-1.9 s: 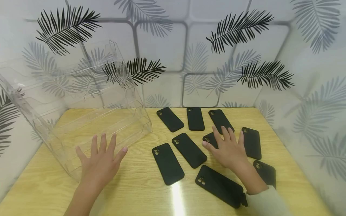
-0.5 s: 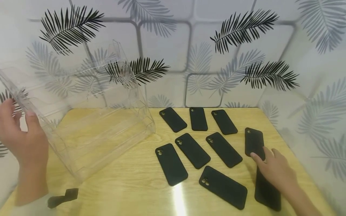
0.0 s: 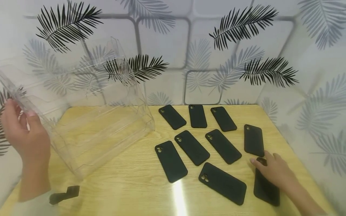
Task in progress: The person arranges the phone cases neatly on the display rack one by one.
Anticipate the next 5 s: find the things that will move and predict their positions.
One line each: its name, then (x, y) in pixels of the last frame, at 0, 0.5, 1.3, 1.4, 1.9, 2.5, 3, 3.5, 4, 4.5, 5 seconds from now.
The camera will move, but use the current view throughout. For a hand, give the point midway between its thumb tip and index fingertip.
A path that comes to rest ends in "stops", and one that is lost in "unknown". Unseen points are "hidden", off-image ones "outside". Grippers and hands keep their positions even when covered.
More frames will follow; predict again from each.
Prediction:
black phone case: (267, 182) (267, 180) (268, 180) (267, 176) (248, 149) (201, 115) (160, 88) (128, 70) (109, 52) (99, 52) (96, 55)
right hand: (253, 151) (255, 158) (254, 156) (253, 154) (237, 131) (195, 100) (156, 77) (126, 58) (110, 41) (100, 42) (94, 45)

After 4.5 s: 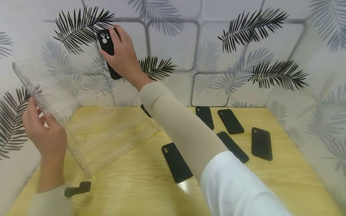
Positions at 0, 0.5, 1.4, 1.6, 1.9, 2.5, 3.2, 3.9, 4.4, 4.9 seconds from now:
black phone case: (112, 54) (108, 57) (108, 64) stops
right hand: (112, 44) (107, 47) (106, 54) (105, 54) (107, 55) (144, 72) (209, 99) (253, 121) (252, 131) (252, 130)

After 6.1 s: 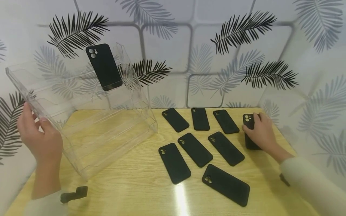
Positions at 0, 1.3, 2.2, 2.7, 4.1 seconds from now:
black phone case: (253, 131) (180, 109) (135, 97) (111, 84) (73, 67)
right hand: (243, 119) (175, 98) (132, 86) (109, 72) (71, 57)

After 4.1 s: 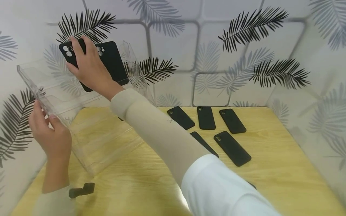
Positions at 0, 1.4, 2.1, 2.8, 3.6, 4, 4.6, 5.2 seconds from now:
black phone case: (81, 65) (86, 72) stops
right hand: (79, 55) (85, 64) (94, 57) (158, 67) (204, 105) (217, 120) (219, 134) (217, 135)

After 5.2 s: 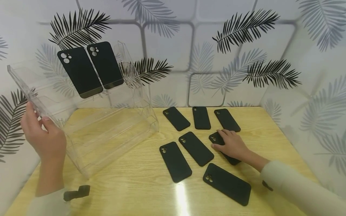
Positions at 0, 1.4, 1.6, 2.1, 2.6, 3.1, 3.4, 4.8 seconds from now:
black phone case: (227, 148) (180, 114) (163, 109) (124, 97) (90, 86) (60, 67) (47, 63) (49, 81)
right hand: (213, 135) (171, 102) (156, 96) (122, 83) (87, 69) (57, 52) (46, 48) (43, 69)

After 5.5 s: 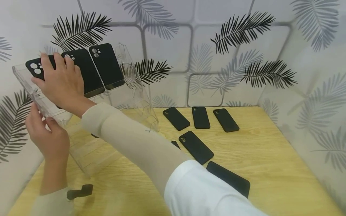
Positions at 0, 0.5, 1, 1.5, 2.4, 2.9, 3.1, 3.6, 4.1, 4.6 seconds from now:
black phone case: (227, 181) (227, 181) (227, 181) (227, 181) (227, 181) (227, 181) (227, 180) (227, 181) (226, 181) (219, 170)
right hand: (49, 70) (51, 70) (79, 81) (140, 100) (196, 132) (207, 157) (209, 163) (207, 169) (206, 169) (202, 156)

